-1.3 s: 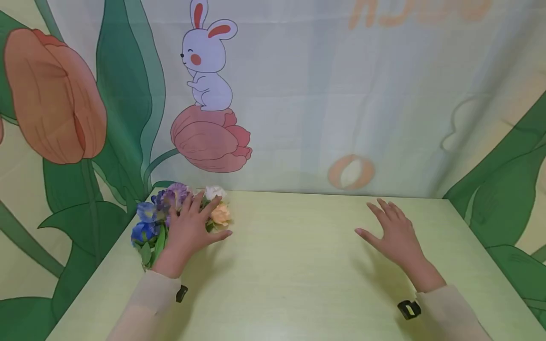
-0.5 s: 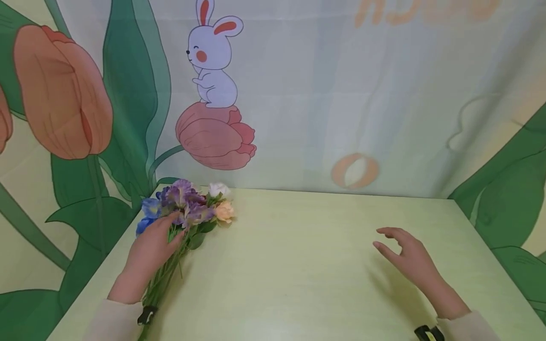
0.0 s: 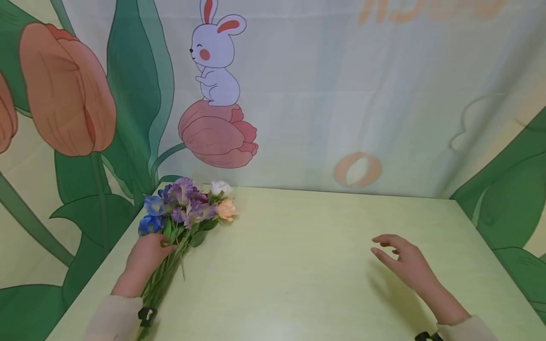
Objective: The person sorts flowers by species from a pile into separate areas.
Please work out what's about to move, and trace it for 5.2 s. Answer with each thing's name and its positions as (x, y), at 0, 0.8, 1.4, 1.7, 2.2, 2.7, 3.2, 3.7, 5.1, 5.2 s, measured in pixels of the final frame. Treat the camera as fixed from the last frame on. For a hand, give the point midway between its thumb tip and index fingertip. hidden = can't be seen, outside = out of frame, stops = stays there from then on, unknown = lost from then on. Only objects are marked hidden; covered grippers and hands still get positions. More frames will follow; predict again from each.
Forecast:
purple iris, long stem: (183, 190) (170, 163) (202, 131) (238, 135) (286, 148) (304, 155) (312, 153) (367, 157) hidden hidden
left hand: (182, 239) (175, 222) (206, 198) (238, 201) (281, 212) (296, 217) (295, 218) (237, 224) (189, 243) (189, 243)
right hand: (365, 239) (358, 230) (332, 223) (319, 221) (301, 209) (295, 208) (305, 208) (359, 209) unknown

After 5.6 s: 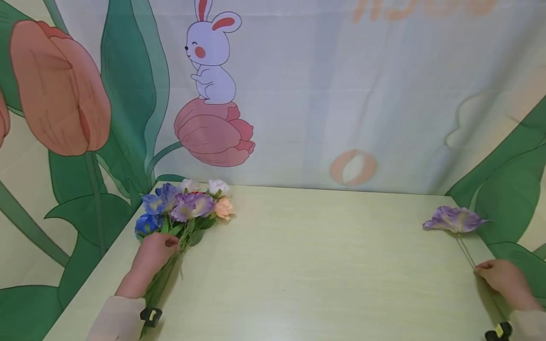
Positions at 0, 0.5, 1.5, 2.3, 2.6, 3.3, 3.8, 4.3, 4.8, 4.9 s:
purple iris, short stem: (193, 206) (194, 178) (241, 155) (292, 158) (297, 158) (364, 172) (437, 196) (442, 220) (448, 250) (448, 250)
blue iris: (160, 200) (160, 200) (160, 200) (160, 200) (160, 200) (160, 200) (160, 200) (168, 203) (169, 178) (174, 171)
left hand: (186, 239) (191, 220) (238, 200) (285, 203) (292, 204) (231, 220) (190, 239) (191, 242) (189, 225) (196, 221)

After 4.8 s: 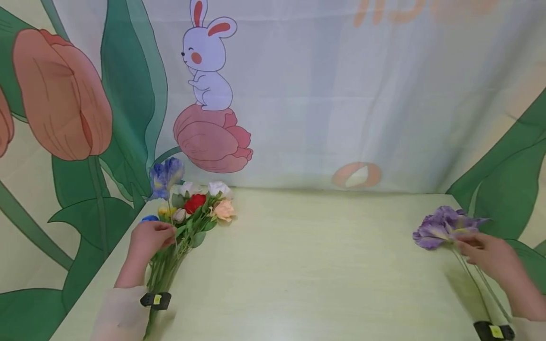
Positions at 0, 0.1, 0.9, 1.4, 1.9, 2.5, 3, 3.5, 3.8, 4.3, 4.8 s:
blue iris: (166, 177) (171, 169) (262, 161) (277, 161) (340, 175) (453, 214) (444, 223) (432, 236) stops
white rose: (219, 189) (219, 189) (219, 189) (219, 189) (219, 189) (219, 189) (217, 194) (215, 156) (240, 130) (300, 127) (315, 133)
left hand: (183, 225) (190, 220) (260, 218) (280, 218) (231, 227) (174, 254) (174, 256) (185, 241) (222, 234) (276, 235) (288, 239)
right hand: (441, 235) (416, 226) (285, 230) (279, 231) (345, 240) (443, 281) unknown

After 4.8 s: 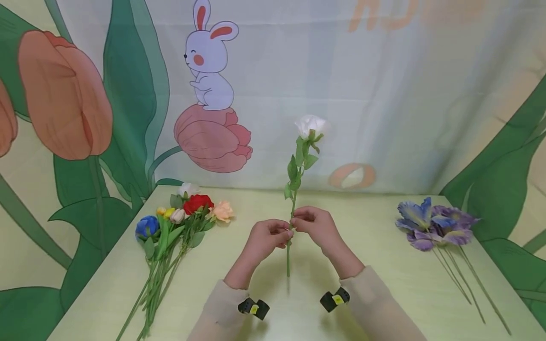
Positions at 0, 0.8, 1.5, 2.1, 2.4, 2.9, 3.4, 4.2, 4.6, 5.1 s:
white rose: (311, 128) (356, 187) (356, 204) stops
red rose: (198, 204) (198, 204) (202, 191) (246, 131) (287, 133) (304, 146) (328, 197) (329, 206) (319, 206) (319, 206)
peach rose: (223, 211) (223, 211) (223, 211) (223, 211) (223, 211) (223, 211) (223, 211) (229, 183) (241, 146) (292, 130)
left hand: (291, 227) (191, 258) (187, 251) (245, 211) (276, 212) (274, 226) unknown
right hand: (292, 214) (361, 256) (364, 253) (303, 213) (281, 210) (297, 217) (337, 251) (345, 254) (338, 214) (287, 205)

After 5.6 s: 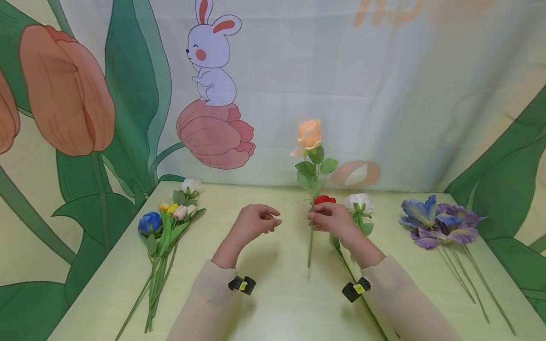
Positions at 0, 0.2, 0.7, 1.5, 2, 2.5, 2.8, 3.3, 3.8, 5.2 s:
peach rose: (310, 134) (320, 160) (340, 200) (343, 204) stops
pale pink tulip: (180, 212) (180, 212) (180, 212) (186, 196) (231, 167) (270, 162) (267, 162) (253, 172) (245, 191) (248, 201)
left hand: (277, 215) (238, 221) (171, 252) (172, 246) (227, 225) (266, 220) (265, 220) (250, 225) (200, 239) (166, 260)
right hand: (307, 212) (334, 225) (360, 254) (352, 240) (296, 231) (267, 231) (264, 230) (256, 232) (243, 238) (245, 241)

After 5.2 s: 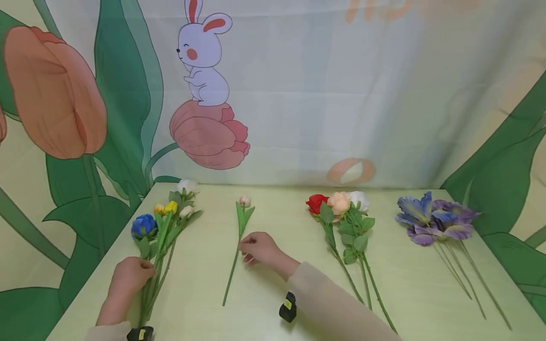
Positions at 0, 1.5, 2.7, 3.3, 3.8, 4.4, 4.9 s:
yellow tulip: (171, 207) (271, 183) (258, 204) stops
cream white tulip: (185, 211) (185, 211) (185, 211) (183, 204) (206, 169) (277, 156) (277, 172)
left hand: (162, 262) (239, 250) (164, 262) (157, 260) (194, 241) (260, 236) (240, 242)
right hand: (241, 242) (257, 239) (248, 246) (259, 243) (273, 242) (258, 230) (263, 236)

